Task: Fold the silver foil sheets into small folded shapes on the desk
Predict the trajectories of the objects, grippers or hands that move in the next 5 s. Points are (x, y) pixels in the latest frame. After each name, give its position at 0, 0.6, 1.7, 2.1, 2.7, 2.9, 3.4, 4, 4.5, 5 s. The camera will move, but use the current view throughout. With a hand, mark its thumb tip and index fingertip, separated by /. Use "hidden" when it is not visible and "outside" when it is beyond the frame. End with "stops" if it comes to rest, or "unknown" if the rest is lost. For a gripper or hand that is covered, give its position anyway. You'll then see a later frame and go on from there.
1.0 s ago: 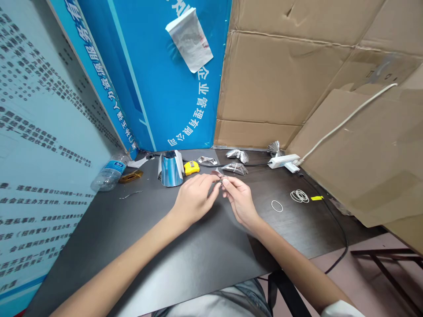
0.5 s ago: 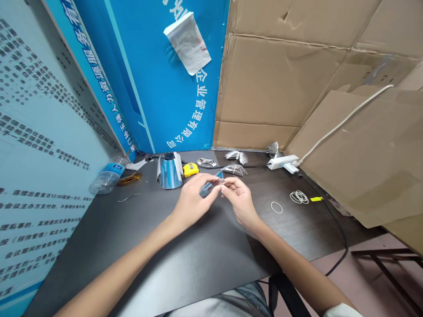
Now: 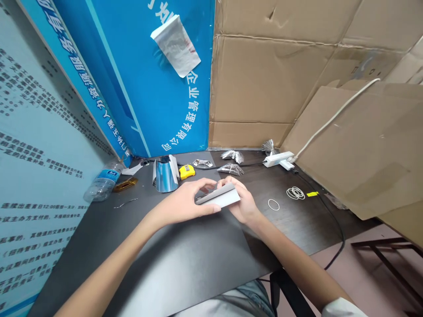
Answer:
silver foil sheet with blue backing: (219, 196) (211, 186) (212, 193) (209, 195) (213, 196) (213, 199) (210, 201) (211, 208) (209, 215) (206, 215)
left hand: (218, 208)/(221, 186) (203, 182)/(206, 178) (215, 188)/(212, 181) (211, 185)/(209, 183) (215, 189)/(214, 186) (216, 190)/(215, 184) (217, 188)/(214, 187) (214, 192)/(212, 187) (208, 202)/(209, 206) (209, 214)/(211, 203)
right hand: (226, 187)/(229, 191) (224, 188)/(217, 178) (212, 189)/(221, 193) (217, 193)/(218, 184) (221, 187)/(219, 185) (221, 187)/(221, 187) (218, 188)/(219, 186) (213, 190)/(213, 187) (214, 200)/(211, 197) (214, 224)/(211, 223)

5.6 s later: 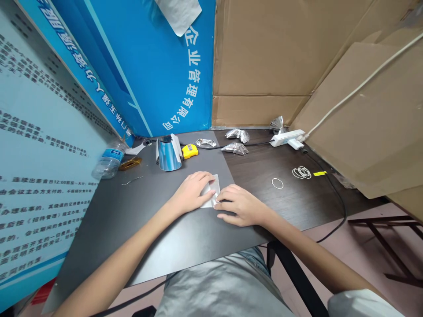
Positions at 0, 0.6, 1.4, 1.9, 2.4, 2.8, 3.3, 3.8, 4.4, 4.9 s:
silver foil sheet with blue backing: (211, 191) (213, 192) (213, 192) (213, 192) (217, 194) (216, 195) (212, 194) (204, 168) (210, 169) (207, 168)
left hand: (214, 191)/(216, 181) (214, 197)/(218, 179) (212, 196)/(218, 179) (215, 199)/(216, 179) (207, 186)/(201, 191) (206, 191)/(211, 181) (207, 196)/(207, 189) (194, 177)/(199, 175) (188, 167)/(204, 182) (203, 179)/(203, 178)
right hand: (219, 218)/(215, 212) (224, 203)/(215, 192) (232, 228)/(218, 212) (226, 216)/(226, 214) (223, 188)/(228, 191) (221, 193)/(222, 185) (219, 184)/(221, 185) (205, 168)/(209, 169) (211, 180)/(206, 184) (210, 183)/(203, 187)

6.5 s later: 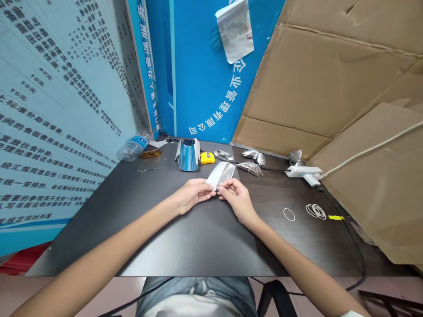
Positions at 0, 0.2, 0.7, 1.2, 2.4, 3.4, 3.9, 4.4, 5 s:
silver foil sheet with blue backing: (221, 176) (221, 175) (221, 174) (221, 174) (219, 174) (220, 170) (221, 171) (219, 177) (215, 192)
left hand: (216, 189)/(217, 186) (214, 189)/(217, 185) (222, 192)/(220, 184) (220, 189)/(218, 186) (221, 189)/(217, 186) (222, 187)/(220, 181) (221, 187)/(219, 184) (222, 187)/(221, 187) (221, 181)/(218, 182)
right hand: (218, 187)/(222, 188) (219, 187)/(222, 187) (219, 186)/(223, 186) (218, 186)/(222, 186) (217, 185)/(222, 186) (223, 183)/(227, 188) (223, 182)/(226, 189) (227, 180)/(225, 181) (222, 187)/(222, 183)

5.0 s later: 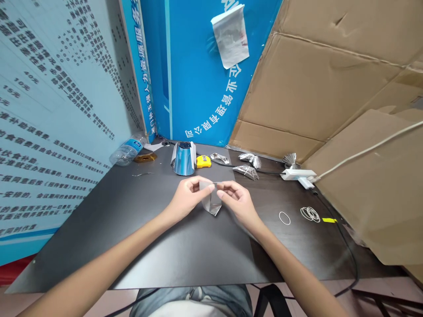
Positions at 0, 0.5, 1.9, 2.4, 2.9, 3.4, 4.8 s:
silver foil sheet with blue backing: (211, 198) (217, 203) (214, 204) (214, 208) (215, 212) (214, 216) (211, 199)
left hand: (216, 187)/(214, 187) (220, 191)/(217, 191) (213, 187)/(215, 189) (216, 189)/(214, 192) (217, 193)/(216, 195) (216, 194)/(214, 196) (207, 180)/(205, 183)
right hand: (218, 193)/(218, 188) (221, 190)/(221, 191) (219, 199)/(211, 198) (221, 189)/(219, 191) (215, 193)/(217, 198) (214, 195)/(217, 199) (227, 187)/(221, 189)

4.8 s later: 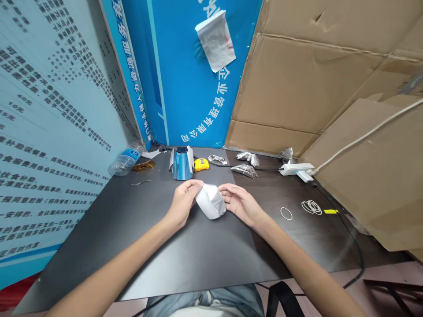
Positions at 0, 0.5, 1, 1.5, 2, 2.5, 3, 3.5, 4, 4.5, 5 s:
left hand: (205, 183)/(204, 186) (201, 180)/(195, 181) (207, 188)/(204, 187) (207, 202)/(221, 197) (223, 228)/(221, 195) (223, 228)/(222, 194) (222, 227)/(220, 193) (210, 223)/(207, 189) (201, 191)/(199, 184) (206, 196)/(210, 195) (194, 203)/(206, 189)
right hand: (226, 187)/(220, 191) (220, 192)/(220, 194) (219, 195)/(222, 186) (224, 194)/(221, 191) (226, 193)/(220, 194) (226, 204)/(220, 195) (222, 211)/(218, 197) (211, 210)/(211, 195) stops

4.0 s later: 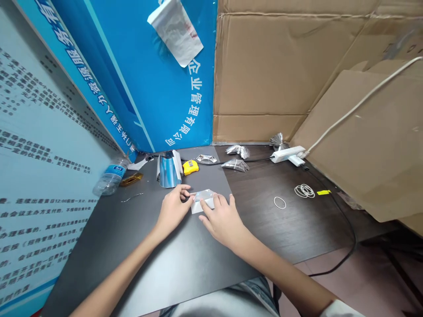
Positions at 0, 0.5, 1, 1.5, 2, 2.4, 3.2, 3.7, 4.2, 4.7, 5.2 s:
silver foil sheet with blue backing: (203, 201) (206, 200) (205, 200) (204, 200) (205, 200) (206, 200) (208, 202) (209, 212) (205, 207) (211, 198) (208, 190)
left hand: (192, 196)/(190, 189) (197, 201)/(202, 199) (187, 209)/(197, 193) (185, 207)/(195, 193) (182, 213)/(197, 203) (196, 197)/(199, 190) (205, 199)/(200, 198) (208, 192)/(205, 203) (197, 186)/(197, 199) (205, 191)/(205, 197) (196, 185)/(200, 187)
right hand: (202, 216)/(202, 200) (202, 216)/(202, 200) (202, 217)/(202, 200) (202, 216)/(201, 200) (202, 216)/(201, 201) (201, 215)/(202, 201) (215, 193)/(216, 194) (216, 190)/(212, 195) (215, 196)/(206, 196) (213, 191)/(215, 187) (217, 187)/(219, 186)

